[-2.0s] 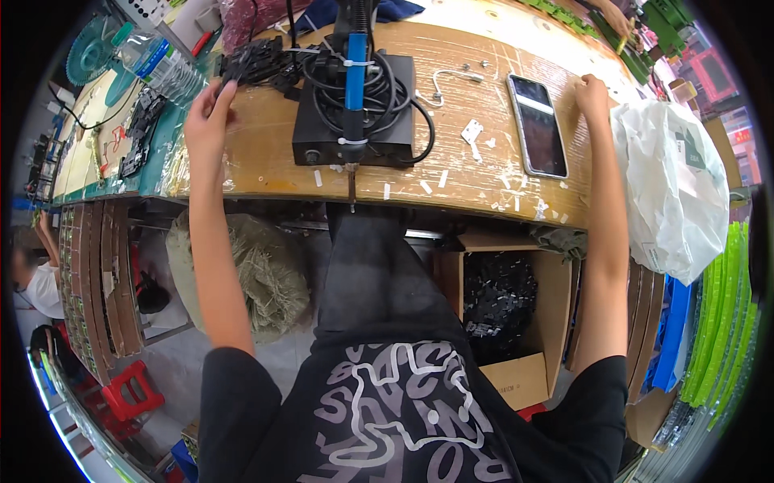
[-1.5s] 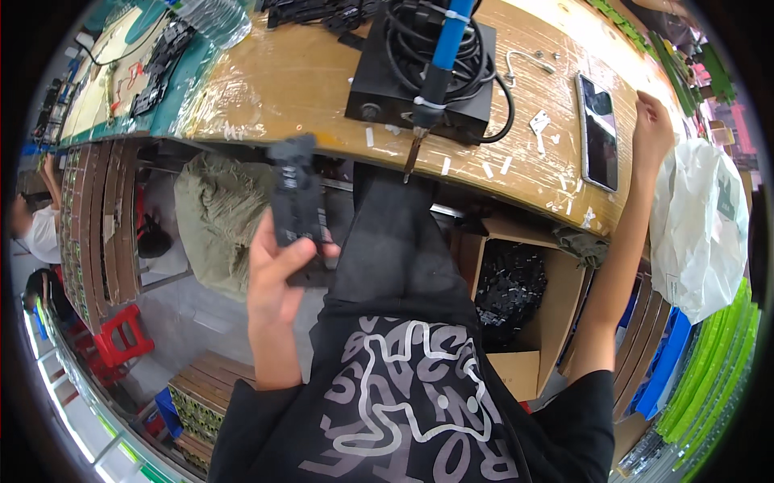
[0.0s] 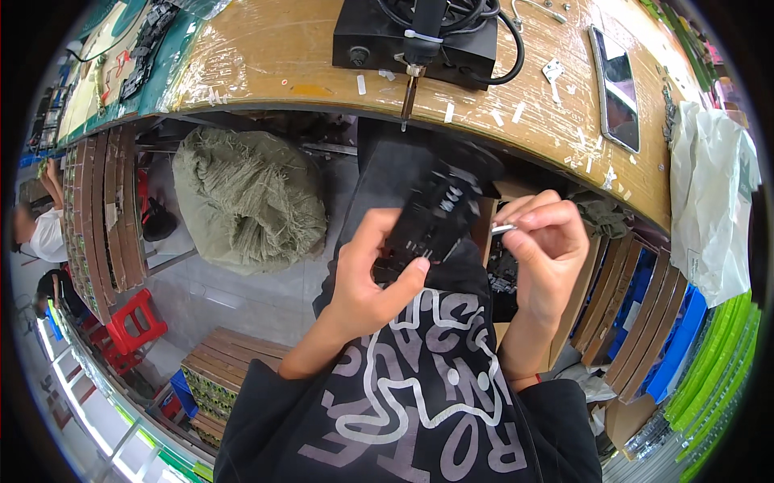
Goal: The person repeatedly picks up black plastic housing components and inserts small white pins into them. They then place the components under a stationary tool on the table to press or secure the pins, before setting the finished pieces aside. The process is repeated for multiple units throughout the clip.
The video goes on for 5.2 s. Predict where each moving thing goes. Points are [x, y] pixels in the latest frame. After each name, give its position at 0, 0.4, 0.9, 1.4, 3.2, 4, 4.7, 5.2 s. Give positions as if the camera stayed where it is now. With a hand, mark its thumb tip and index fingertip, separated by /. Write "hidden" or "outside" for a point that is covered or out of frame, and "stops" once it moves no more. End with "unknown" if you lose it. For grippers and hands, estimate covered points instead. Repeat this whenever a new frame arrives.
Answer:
black plastic housing: [433, 213] [444, 252] [438, 255] [411, 272] [396, 201] [395, 195] stops
left hand: [419, 266]/[409, 225] [413, 274]/[430, 246] [399, 274]/[421, 253] [421, 213]/[440, 223] [393, 152]/[393, 145] [392, 144]/[393, 139] [393, 142]/[394, 134] [391, 138]/[394, 131]
right hand: [503, 237]/[525, 225] [508, 220]/[527, 199] [501, 220]/[506, 204] [460, 232]/[455, 227] unknown

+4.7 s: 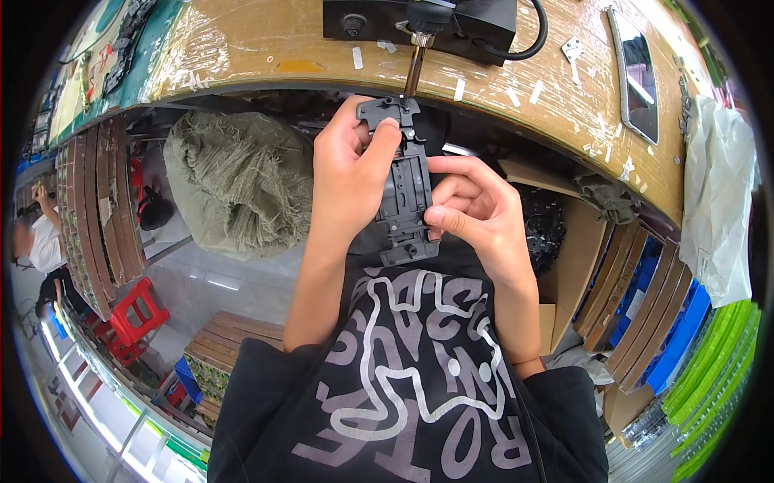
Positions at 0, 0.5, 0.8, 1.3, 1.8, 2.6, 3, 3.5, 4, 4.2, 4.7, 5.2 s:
black plastic housing: [400, 182] [399, 180] [397, 179] [394, 176] [534, 215] hidden hidden hidden hidden hidden hidden hidden
black plastic housing: hidden hidden hidden hidden hidden outside outside [320, 211] [463, 238] [466, 238] [463, 238] [448, 249]
small silvery-white pin: hidden hidden hidden hidden hidden hidden hidden hidden [521, 224] [531, 227] [510, 219] [490, 224]
left hand: [394, 122]/[395, 113] [391, 117]/[395, 109] [391, 119]/[395, 111] [390, 113]/[393, 109] [248, 46]/[244, 50] outside outside [313, 221]/[356, 191] [459, 258]/[466, 235] [463, 263]/[469, 240] [461, 264]/[465, 242] [446, 269]/[448, 250]
right hand: [429, 212]/[430, 168] [431, 208]/[429, 164] [430, 209]/[428, 165] [428, 205]/[426, 162] [530, 227]/[541, 220] [676, 94]/[679, 83] [670, 66]/[669, 66] [643, 143]/[647, 131] [503, 234]/[530, 216] [514, 242]/[541, 220] [514, 221]/[526, 192] [501, 223]/[509, 190]

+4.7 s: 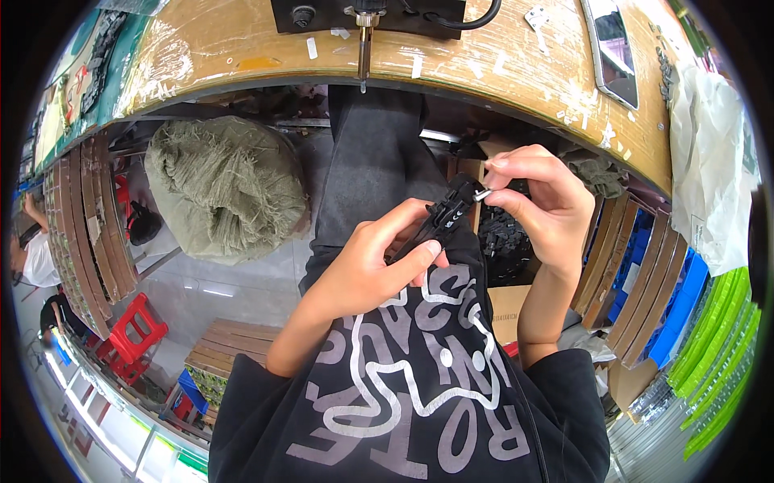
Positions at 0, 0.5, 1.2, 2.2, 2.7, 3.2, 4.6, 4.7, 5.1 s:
black plastic housing: [438, 220] [424, 232] [388, 267] [360, 177] [359, 176] [359, 176] [355, 170] stops
small silvery-white pin: [483, 194] [462, 201] hidden hidden hidden hidden hidden hidden hidden
left hand: [437, 246]/[441, 224] [423, 253]/[424, 233] [391, 204]/[421, 199] [348, 125]/[355, 111] [344, 118]/[349, 107] [343, 115]/[349, 110] [339, 108]/[344, 100] stops
right hand: [488, 197]/[496, 165] [475, 200]/[479, 164] [452, 214]/[443, 203] [393, 189]/[388, 158] [381, 207]/[380, 173] [383, 203]/[379, 169] [381, 194]/[378, 155] stops

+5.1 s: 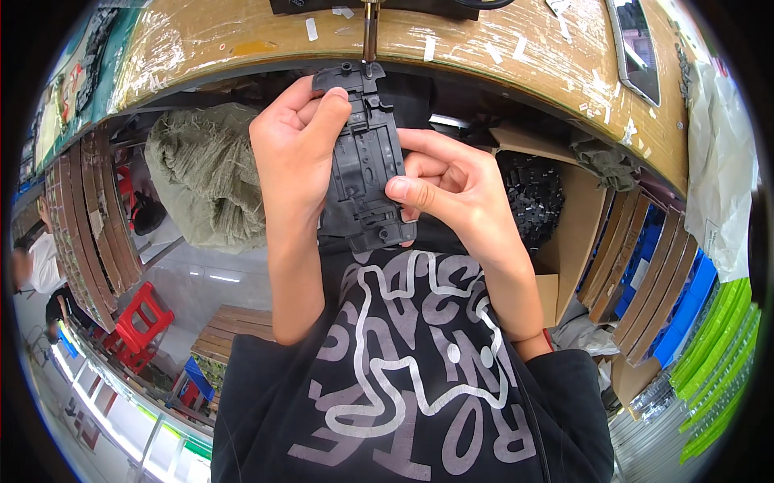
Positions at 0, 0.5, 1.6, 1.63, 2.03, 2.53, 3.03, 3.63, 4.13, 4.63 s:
black plastic housing: [362, 157] [367, 164] [407, 173] [430, 168] [526, 202] hidden hidden hidden hidden hidden
black plastic housing: hidden hidden hidden hidden hidden outside [141, 6] [307, 225] [428, 237] [434, 238]
small silvery-white pin: hidden hidden hidden hidden hidden hidden hidden hidden [528, 155] [494, 155]
left hand: [343, 91]/[351, 83] [345, 100]/[353, 89] [372, 135]/[380, 124] [371, 137]/[378, 125] outside unknown
right hand: [390, 185]/[388, 142] [393, 196]/[391, 148] [439, 185]/[432, 161] [450, 182]/[444, 161] [533, 205]/[536, 211] [692, 140]/[700, 128] [663, 24]/[660, 20] unknown

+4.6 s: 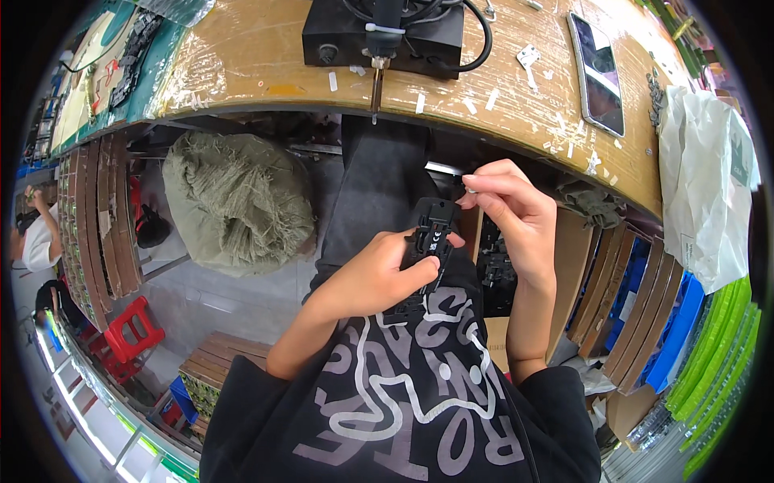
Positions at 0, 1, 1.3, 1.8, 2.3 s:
black plastic housing: [421, 258] [425, 267] [430, 270] stops
small silvery-white pin: [470, 190] [448, 241] [453, 247] [454, 246] hidden
left hand: [437, 265]/[452, 248] [430, 287]/[426, 272] [429, 290]/[419, 279] [429, 291]/[417, 279] [441, 305]/[445, 273]
right hand: [477, 199]/[474, 176] [455, 246]/[461, 231] [458, 249]/[467, 237] [456, 249]/[469, 238] [451, 251]/[449, 238]

